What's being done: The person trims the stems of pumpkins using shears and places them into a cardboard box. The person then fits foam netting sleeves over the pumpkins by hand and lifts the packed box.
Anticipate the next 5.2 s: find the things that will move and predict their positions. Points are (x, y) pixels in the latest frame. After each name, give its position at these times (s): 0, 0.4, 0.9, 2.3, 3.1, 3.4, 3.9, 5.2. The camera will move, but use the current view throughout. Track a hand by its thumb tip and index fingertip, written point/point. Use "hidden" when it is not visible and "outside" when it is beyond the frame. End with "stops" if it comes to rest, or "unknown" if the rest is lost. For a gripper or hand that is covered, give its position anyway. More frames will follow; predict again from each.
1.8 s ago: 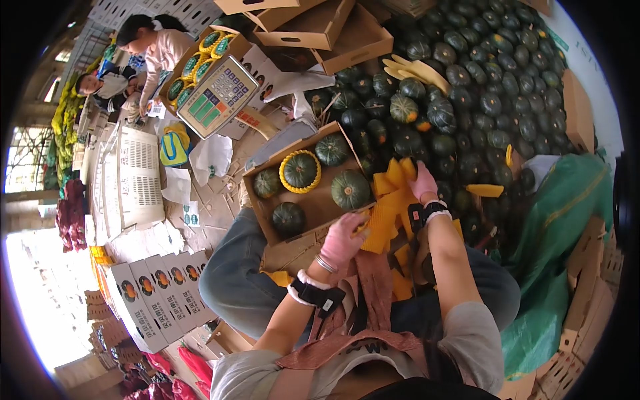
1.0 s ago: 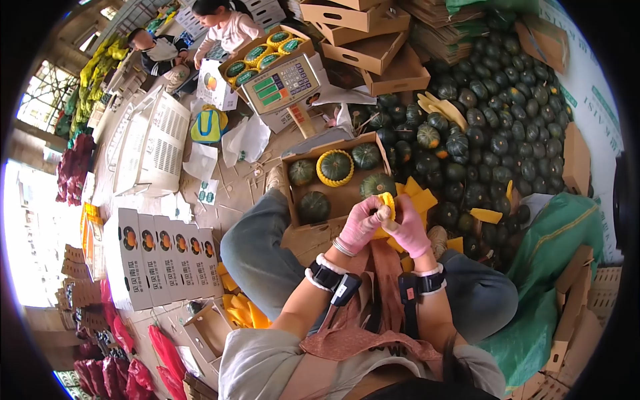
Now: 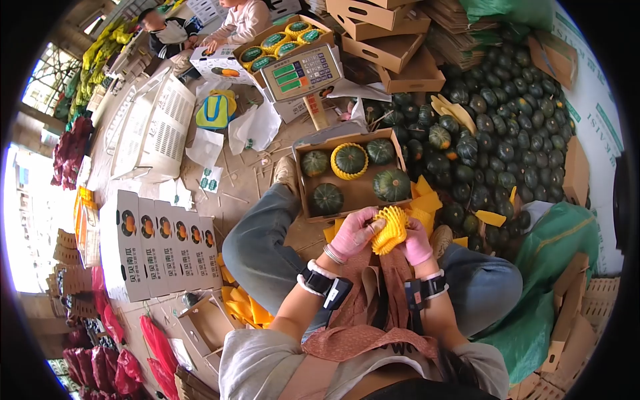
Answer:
green pumpkin: (391, 185) (391, 185) (391, 185) (391, 185) (388, 188) (387, 184) (390, 185) (405, 210)
yellow foam net sleeve: (390, 228) (389, 232) (372, 258) (385, 194) (389, 186) (389, 179) (390, 182) (403, 197)
left hand: (383, 224)/(385, 222) (386, 230)/(385, 224) (362, 223)/(376, 228) (375, 182)/(376, 179) (373, 172)/(367, 170) (392, 194)/(380, 173) (393, 195)/(379, 171) (381, 208)/(395, 178)
right hand: (397, 233)/(390, 221) (388, 229)/(386, 223) (394, 257)/(379, 260) (398, 191)/(403, 187) (407, 168)/(415, 167) (402, 181)/(407, 173) (405, 192)/(403, 175) (433, 222)/(430, 192)

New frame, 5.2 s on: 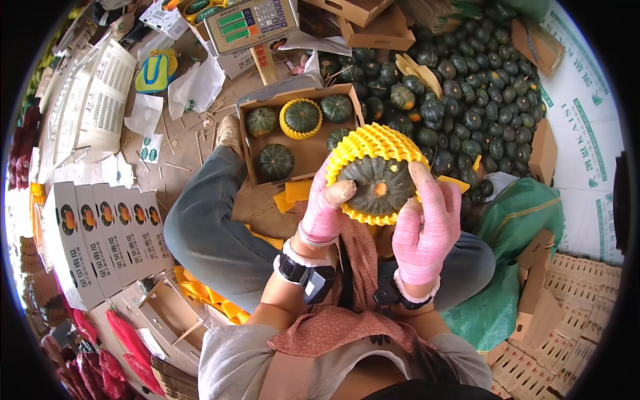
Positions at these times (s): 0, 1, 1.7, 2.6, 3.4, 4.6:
green pumpkin: (377, 182) (423, 187) (428, 195) (286, 202) (270, 237) hidden
yellow foam net sleeve: (377, 168) (426, 185) (434, 191) (348, 157) (345, 167) (333, 154)
left hand: (350, 183)/(364, 143) (404, 228)/(388, 163) (406, 236)/(397, 174) (274, 192)/(287, 181) (274, 245)/(274, 226) (328, 160)/(319, 140)
right hand: (414, 201)/(415, 165) (408, 188)/(403, 169) (410, 188)/(402, 172) (373, 154)/(363, 136) (364, 160)/(355, 149) (354, 150)/(348, 135)

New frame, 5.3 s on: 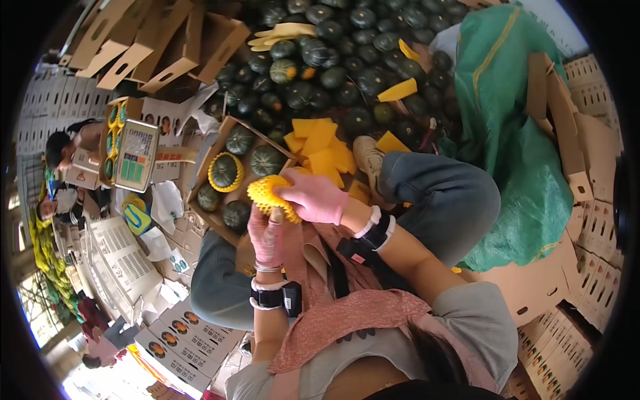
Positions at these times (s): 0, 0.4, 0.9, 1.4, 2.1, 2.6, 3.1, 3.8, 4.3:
small green pumpkin: (333, 77) (333, 77) (333, 77) (337, 81) (260, 159) (250, 169) stops
yellow foam net sleeve: (273, 197) (278, 193) (281, 199) (323, 245) (321, 251) (307, 260) (285, 274) (275, 160) (266, 163)
left hand: (274, 212)/(270, 196) (275, 195)/(271, 189) (275, 198)/(286, 190) (321, 253)/(314, 246) (321, 266)/(314, 255) (292, 280)/(304, 265) (266, 293)/(280, 278) (253, 164)/(254, 162) (240, 169)/(242, 166)
right hand: (289, 205)/(274, 194) (294, 200)/(280, 185) (297, 184)/(284, 173) (330, 72)/(340, 73) (257, 158)/(267, 136) (275, 243)/(259, 229) (277, 284)/(272, 278) (271, 149)/(274, 139) (259, 145)/(262, 139)

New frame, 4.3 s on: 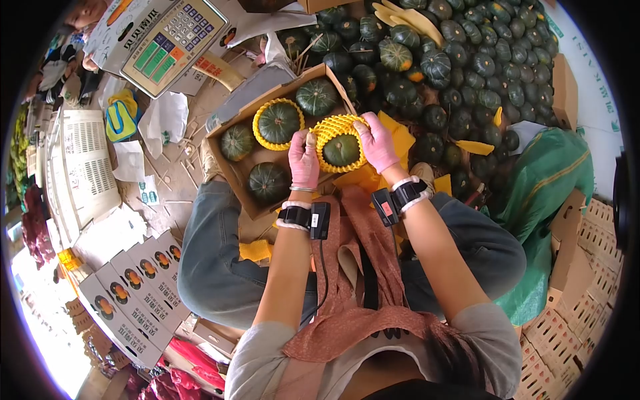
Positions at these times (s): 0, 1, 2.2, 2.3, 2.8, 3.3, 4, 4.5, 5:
small green pumpkin: (341, 149) (340, 147) (296, 167) stops
dark green pumpkin: (268, 182) (268, 182) (260, 181) (263, 180) (311, 164) stops
yellow foam net sleeve: (340, 143) (339, 145) (295, 168) stops
yellow foam net sleeve: hidden hidden hidden (384, 191) (390, 199) (350, 234) (370, 264) (368, 290) (333, 184)
left hand: (311, 135)/(314, 132) (345, 170)/(321, 128) (284, 193)/(259, 157) (282, 193)/(259, 156) (356, 210)/(349, 192) (353, 257)/(350, 248) (365, 268)/(364, 256) (345, 296)/(351, 285) (322, 174)/(315, 166)
right hand: (355, 124)/(359, 118) (363, 141)/(359, 127) (393, 165)/(414, 157) (385, 176)/(404, 170) (390, 212)/(399, 205) (355, 247)/(367, 230) (374, 263)/(365, 246) (374, 280)/(370, 273) (360, 174)/(356, 164)

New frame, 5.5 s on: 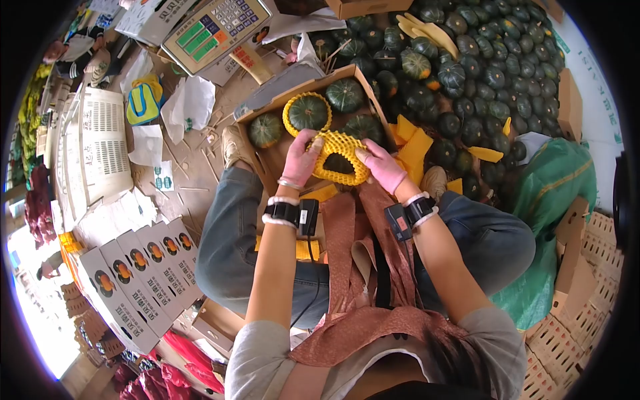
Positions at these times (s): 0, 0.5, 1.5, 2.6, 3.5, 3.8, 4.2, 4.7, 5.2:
dark green pumpkin: (338, 160) (338, 160) (327, 154) (282, 169) stops
mottled green pumpkin: (265, 131) (265, 131) (265, 131) (265, 131) (339, 160) stops
yellow foam net sleeve: (340, 158) (324, 147) (326, 152) (277, 167) (284, 170) stops
yellow foam net sleeve: hidden hidden hidden hidden (385, 173) (395, 187) (419, 236) (386, 222) (386, 249)
left hand: (321, 142)/(321, 139) (300, 143)/(301, 142) (338, 178)/(307, 137) (271, 179)/(256, 176) (344, 177)/(341, 146) (378, 206)/(367, 200) (422, 247)/(412, 230) (371, 228)/(382, 220) (383, 251)/(379, 239)
right hand: (357, 150)/(353, 146) (337, 130)/(339, 124) (350, 154)/(341, 134) (283, 186)/(268, 161) (379, 181)/(382, 174) (390, 200)/(395, 192) (426, 238)/(417, 222) (403, 220)/(401, 212) (388, 254)/(383, 233)

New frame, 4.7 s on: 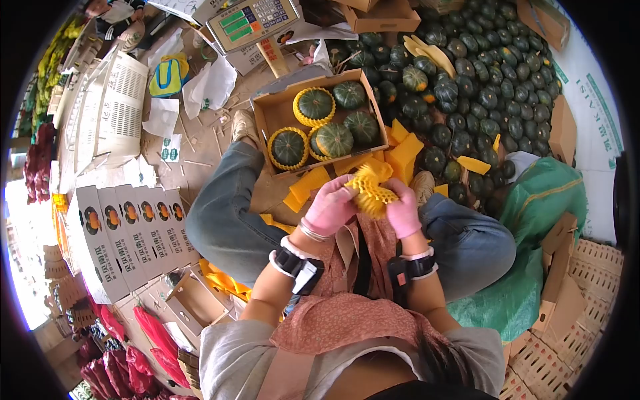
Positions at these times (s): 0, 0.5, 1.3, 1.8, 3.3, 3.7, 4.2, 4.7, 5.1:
mottled green pumpkin: (334, 140) (334, 140) (334, 140) (334, 140) (327, 136) (274, 99) (275, 111) (282, 114) (282, 114)
yellow foam net sleeve: (371, 188) (369, 208) (333, 150) (325, 132) (328, 135) (269, 97) (270, 110) (282, 114) (282, 114)
left hand: (356, 184)/(367, 181) (366, 209)/(363, 198) (326, 134)/(322, 127) (309, 123)/(309, 125) (328, 156)/(314, 124) (255, 130)/(245, 125) (265, 145)/(265, 139) (267, 140)/(252, 135) (362, 130)/(360, 106)
right hand: (387, 194)/(386, 184) (370, 212)/(367, 195) (348, 143)/(350, 142) (337, 113)/(340, 111) (339, 144)/(344, 114) (265, 113)/(279, 79) (268, 126)/(266, 103) (318, 143)/(312, 129) (406, 160)/(414, 147)

